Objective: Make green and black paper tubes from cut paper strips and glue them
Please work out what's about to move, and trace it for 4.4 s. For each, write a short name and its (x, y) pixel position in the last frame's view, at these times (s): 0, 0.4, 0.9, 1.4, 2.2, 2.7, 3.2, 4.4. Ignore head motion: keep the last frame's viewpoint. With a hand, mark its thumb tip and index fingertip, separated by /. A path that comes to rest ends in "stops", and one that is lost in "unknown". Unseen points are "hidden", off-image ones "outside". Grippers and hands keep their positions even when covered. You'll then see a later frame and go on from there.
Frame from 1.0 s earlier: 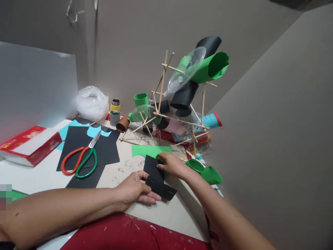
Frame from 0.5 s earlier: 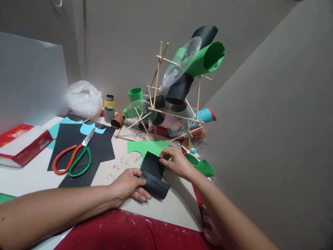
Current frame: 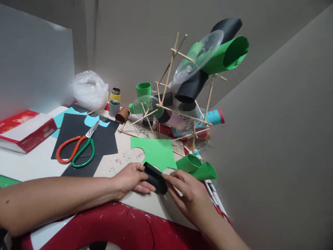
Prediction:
black paper strip tube: (156, 178) (155, 177) (155, 175) (168, 170) (177, 199) (170, 188) (172, 200) (158, 178)
left hand: (152, 178)/(149, 173) (150, 179)/(151, 174) (152, 173)/(147, 171) (166, 173)/(156, 166) (162, 194)/(175, 175) (161, 171)/(160, 135) (163, 185)/(171, 164) (159, 171)/(163, 158)
right hand: (170, 182)/(161, 176) (167, 184)/(159, 179) (167, 187)/(159, 180) (187, 182)/(180, 178) (196, 199)/(186, 191) (198, 191)/(197, 177) (176, 196)/(175, 191) (159, 176)/(158, 176)

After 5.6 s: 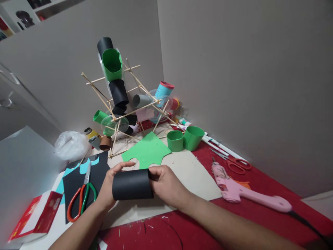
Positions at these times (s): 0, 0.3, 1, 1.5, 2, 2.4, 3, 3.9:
black paper strip tube: (133, 185) (145, 164) (131, 162) (136, 164) (140, 167) (141, 169) (140, 169) (137, 169)
left hand: (134, 178)/(134, 166) (125, 166)/(127, 159) (126, 172)/(127, 178) (129, 169)/(134, 167) (136, 174)/(139, 176) (137, 176)/(140, 180) (136, 175)/(139, 181) (133, 172)/(138, 177)
right hand: (140, 180)/(146, 191) (148, 168)/(148, 169) (146, 161)/(146, 176) (142, 170)/(141, 172) (141, 171)/(138, 169) (141, 173)/(141, 176) (140, 172)/(140, 174) (142, 166)/(143, 175)

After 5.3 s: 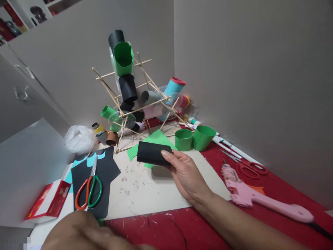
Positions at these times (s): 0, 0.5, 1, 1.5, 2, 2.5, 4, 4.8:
black paper strip tube: (155, 154) (159, 150) (149, 147) (150, 152) (151, 152) (149, 152) (151, 166) (157, 142)
right hand: (162, 151)/(160, 153) (168, 147)/(164, 144) (165, 148)/(162, 147) (157, 153)/(158, 161) (158, 153)/(157, 159) (167, 146)/(161, 148) (155, 155)/(162, 167) (161, 147)/(165, 154)

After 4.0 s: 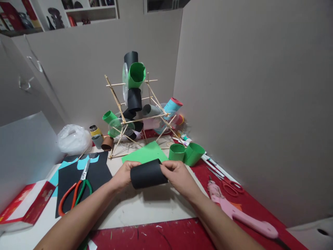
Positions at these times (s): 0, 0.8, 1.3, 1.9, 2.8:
black paper strip tube: (149, 174) (157, 152) (151, 159) (152, 159) (163, 165)
left hand: (148, 176)/(146, 176) (136, 155)/(140, 161) (141, 162)/(142, 161) (145, 162)/(144, 165) (163, 169)/(155, 178)
right hand: (155, 164)/(159, 176) (161, 157)/(163, 164) (159, 157)/(161, 158) (155, 161)/(155, 164) (134, 227)/(130, 220)

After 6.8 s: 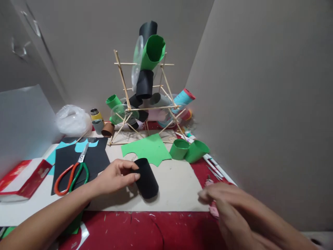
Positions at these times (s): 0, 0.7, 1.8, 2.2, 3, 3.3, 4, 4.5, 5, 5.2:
black paper strip tube: (146, 179) (146, 179) (144, 184) (144, 182) (150, 182) (155, 210) (156, 170) (150, 174) (149, 173) (147, 172)
green paper tube: (197, 151) (199, 149) (204, 156) stops
left hand: (141, 176)/(139, 177) (142, 190)/(145, 195) (141, 187)/(144, 191) (142, 192)/(143, 192) (146, 196)/(150, 194) (147, 202)/(148, 200) (140, 175)/(138, 176) (146, 178)/(142, 190) (146, 179)/(145, 189) (144, 176)/(140, 192)

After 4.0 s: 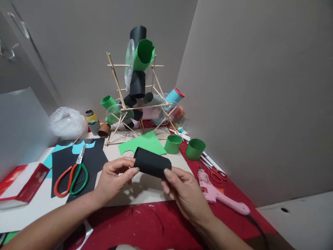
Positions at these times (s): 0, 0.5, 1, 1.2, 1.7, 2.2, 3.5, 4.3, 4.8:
black paper strip tube: (152, 164) (148, 168) (146, 167) (145, 167) (156, 156) (142, 213) (145, 179) (145, 181) (151, 182)
left hand: (139, 169)/(136, 170) (144, 172)/(141, 184) (144, 173)/(144, 182) (142, 170)/(139, 185) (130, 158)/(132, 164) (143, 197)/(150, 166) (143, 182)/(145, 161) (143, 184)/(147, 172) (145, 188)/(151, 176)
right hand: (165, 169)/(166, 184) (155, 175)/(158, 187) (152, 174)/(152, 182) (154, 170)/(154, 181) (168, 154)/(168, 161) (153, 192)/(157, 201) (150, 178)/(146, 173) (148, 179)/(145, 180) (154, 181)/(151, 182)

